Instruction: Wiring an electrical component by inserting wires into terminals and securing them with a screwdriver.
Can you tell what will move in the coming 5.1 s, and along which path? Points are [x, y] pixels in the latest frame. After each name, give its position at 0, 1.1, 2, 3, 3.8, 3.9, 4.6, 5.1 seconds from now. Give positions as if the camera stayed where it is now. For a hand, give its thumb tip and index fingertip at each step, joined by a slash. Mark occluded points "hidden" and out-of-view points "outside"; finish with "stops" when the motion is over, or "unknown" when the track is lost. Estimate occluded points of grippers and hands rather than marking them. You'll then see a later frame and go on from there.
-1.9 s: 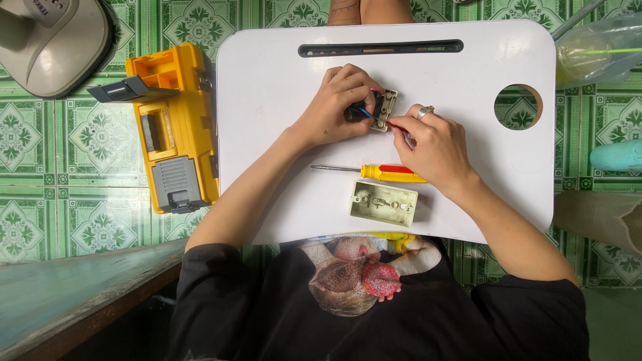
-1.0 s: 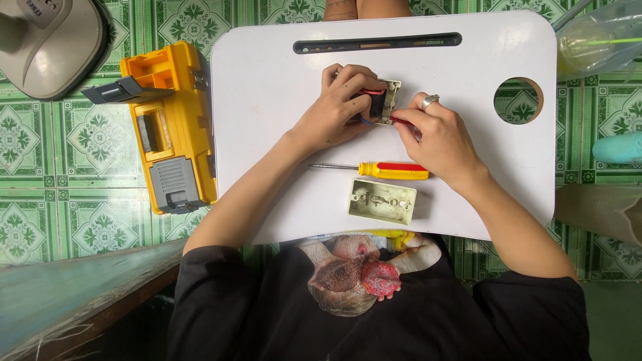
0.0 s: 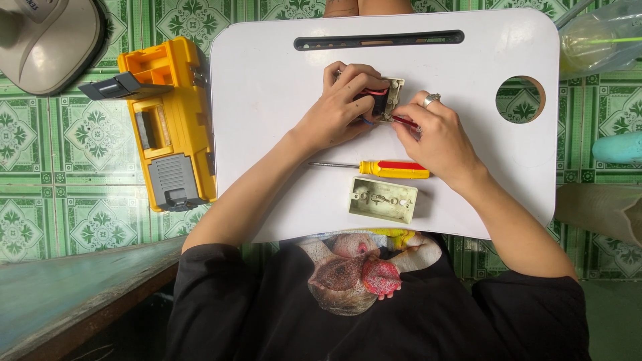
clear and red tester screwdriver: [413, 126] [422, 116] [417, 88] [423, 103] [393, 125] stops
right hand: [398, 124]/[396, 116] [416, 112]/[399, 101] [389, 111]/[389, 103] [420, 109]/[418, 112] [391, 128]/[393, 117] [393, 133]/[387, 113] stops

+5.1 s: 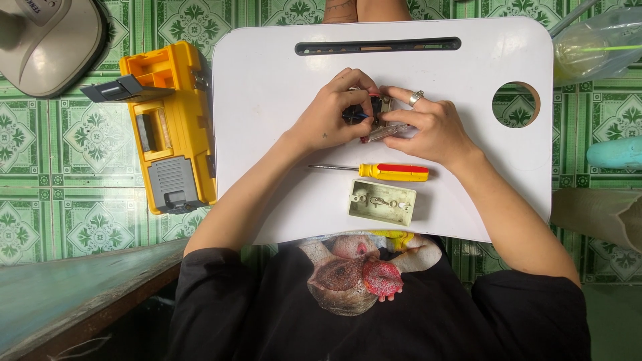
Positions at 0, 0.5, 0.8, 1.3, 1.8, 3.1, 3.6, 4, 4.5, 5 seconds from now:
cream electrical socket with red and blue wires: [369, 109] [368, 109] [367, 107] [368, 106] [366, 107] [372, 94] [372, 93] [376, 91] [365, 89] [354, 80]
clear and red tester screwdriver: [392, 130] [392, 130] [390, 128] [390, 128] [389, 129] [398, 115] [400, 114] [401, 113] [462, 78] [424, 96]
left hand: [367, 124]/[366, 121] [370, 123]/[367, 119] [372, 117]/[369, 117] [373, 116]/[369, 117] [366, 122]/[368, 116] [371, 119]/[386, 98] [369, 118]/[387, 99] [372, 116]/[391, 97] [370, 106]/[379, 92] [359, 95]/[369, 82]
right hand: [390, 135]/[385, 118] [388, 135]/[385, 120] [388, 135]/[387, 121] [386, 134]/[381, 121] [385, 134]/[383, 120] [392, 119]/[393, 108] [392, 118]/[394, 105] [394, 117]/[394, 104] [459, 72]/[447, 67] [425, 101]/[416, 91]

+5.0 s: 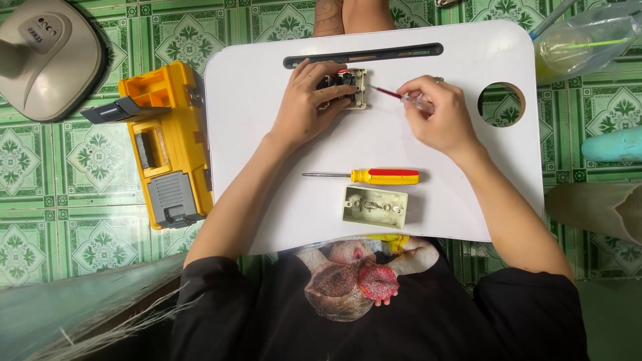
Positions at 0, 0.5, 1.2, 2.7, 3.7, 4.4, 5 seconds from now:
clear and red tester screwdriver: [409, 100] [399, 108] stops
right hand: [411, 105]/[401, 95] [387, 109]/[388, 104] [386, 112]/[387, 103] [390, 107]/[392, 108] [393, 110]/[395, 108] [388, 109]/[392, 105] [394, 112]/[394, 103]

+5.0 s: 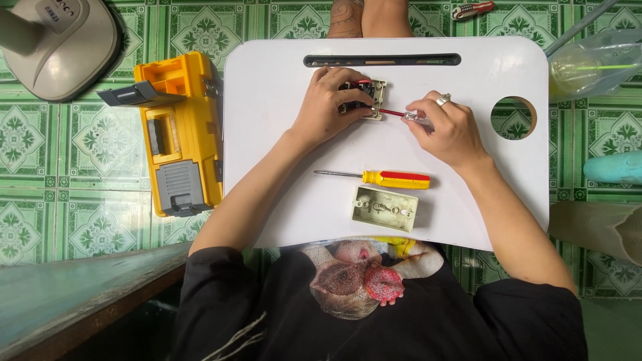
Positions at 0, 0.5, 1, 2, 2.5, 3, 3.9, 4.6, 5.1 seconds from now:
right hand: [408, 116]/[409, 108] [411, 117]/[411, 114] [412, 119]/[409, 113] [399, 120]/[407, 116] [398, 121]/[403, 115] [397, 124]/[403, 117] [401, 117]/[403, 107] [400, 119]/[407, 115] [401, 122]/[405, 118]

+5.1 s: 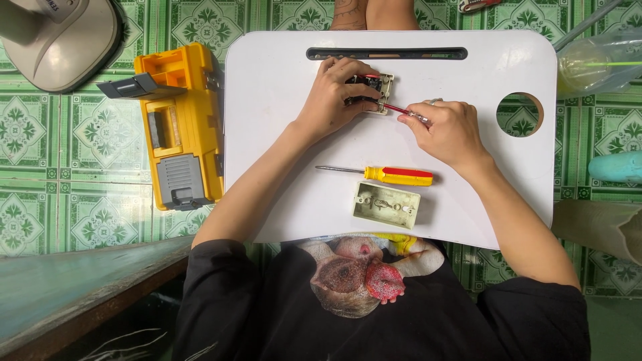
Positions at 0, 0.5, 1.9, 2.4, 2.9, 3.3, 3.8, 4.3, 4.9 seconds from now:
cream electrical socket with red and blue wires: [368, 91] [374, 110] [380, 109] [381, 111] [376, 103] stops
clear and red tester screwdriver: [414, 116] [428, 102] [416, 108] [417, 108] [431, 108] [426, 114] [424, 117] stops
left hand: [377, 110]/[379, 99] [367, 125]/[385, 90] [375, 139]/[395, 91] [377, 139]/[397, 99] [382, 106]/[382, 78] [380, 94]/[380, 84] [383, 92]/[387, 83] [381, 94]/[383, 91] [381, 94]/[383, 92]
right hand: [406, 116]/[409, 111] [423, 102]/[423, 101] [390, 119]/[390, 114] [395, 120]/[398, 116] [427, 104]/[424, 108] [421, 111]/[420, 113] [420, 111]/[416, 116] stops

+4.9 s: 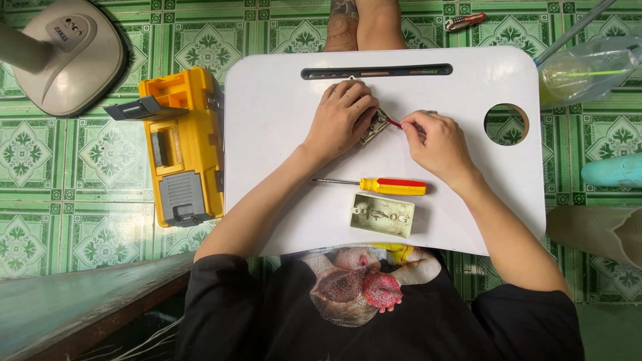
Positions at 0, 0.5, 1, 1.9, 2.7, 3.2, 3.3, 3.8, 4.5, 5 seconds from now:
cream electrical socket with red and blue wires: [368, 119] [367, 120] [364, 133] stops
left hand: [372, 110]/[374, 108] [371, 109]/[371, 104] [367, 121]/[364, 114] [372, 122]/[371, 120] stops
right hand: [408, 126]/[405, 130] [404, 126]/[404, 126] [402, 130]/[401, 129] [400, 122]/[397, 125] [398, 123]/[395, 127] [397, 123]/[395, 127] [396, 123]/[394, 127] [395, 122]/[390, 126] stops

